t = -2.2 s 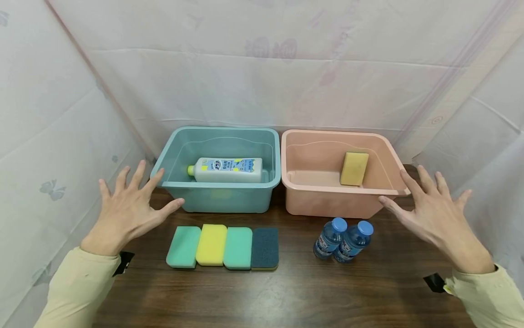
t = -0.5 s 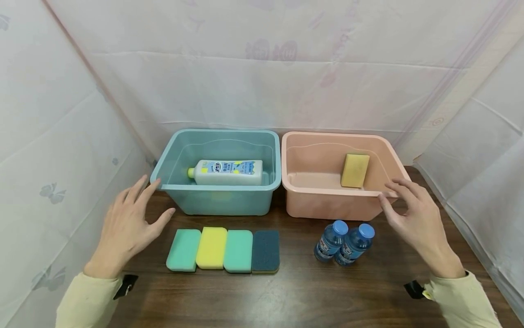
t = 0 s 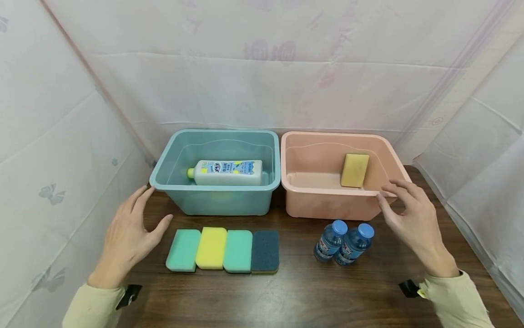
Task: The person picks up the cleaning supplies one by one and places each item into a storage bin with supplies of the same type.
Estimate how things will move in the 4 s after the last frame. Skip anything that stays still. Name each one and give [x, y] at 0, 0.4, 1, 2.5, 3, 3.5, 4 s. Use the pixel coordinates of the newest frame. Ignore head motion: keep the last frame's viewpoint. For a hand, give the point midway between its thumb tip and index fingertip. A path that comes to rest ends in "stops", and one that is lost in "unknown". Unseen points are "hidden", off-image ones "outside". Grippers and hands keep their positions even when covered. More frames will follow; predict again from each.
left hand: [154, 202] [159, 213] [167, 222] [182, 244] [182, 247] [180, 247] [181, 243]

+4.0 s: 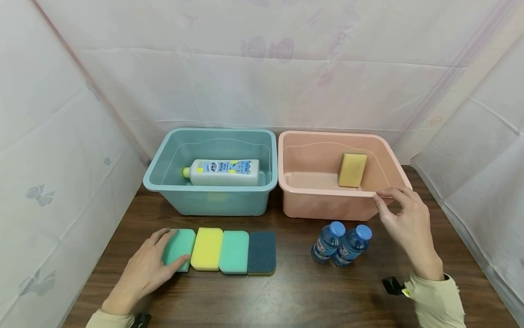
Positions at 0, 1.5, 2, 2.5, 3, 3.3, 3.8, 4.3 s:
green sponge: [178, 250] [173, 246] [174, 245] [174, 244] [173, 242] [173, 240] [175, 238] [177, 238]

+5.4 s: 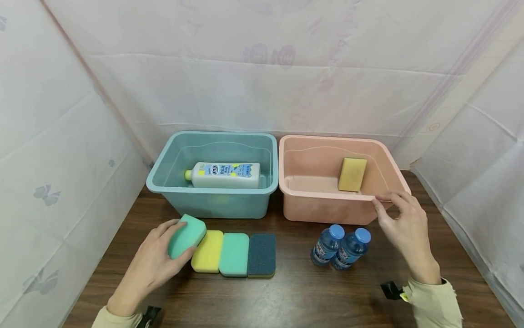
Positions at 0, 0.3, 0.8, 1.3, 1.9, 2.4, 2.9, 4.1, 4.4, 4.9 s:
green sponge: [186, 237] [186, 236] [190, 234] [194, 233] [200, 231] [206, 229] [212, 226] [230, 220] [233, 220] [243, 218]
left hand: [183, 236] [182, 235] [187, 233] [191, 233] [196, 231] [202, 230] [207, 227] [227, 222] [232, 221] [242, 219]

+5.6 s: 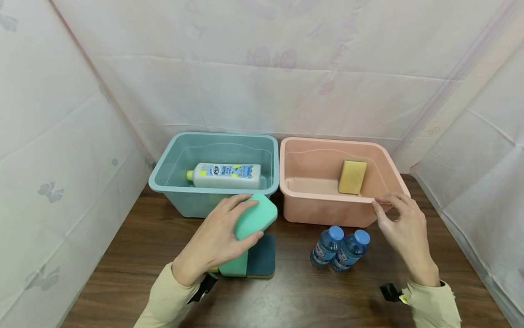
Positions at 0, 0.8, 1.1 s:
green sponge: [255, 217] [270, 208] [276, 203]
left hand: [253, 219] [268, 211] [274, 204]

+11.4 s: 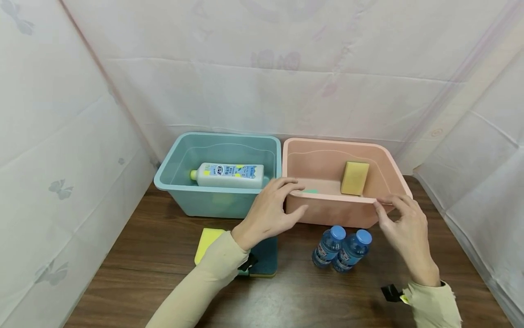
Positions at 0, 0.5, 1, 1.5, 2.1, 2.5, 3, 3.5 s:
left hand: [300, 198] [291, 206] [279, 213] [265, 218] [253, 221] [250, 224] [238, 232] [228, 238]

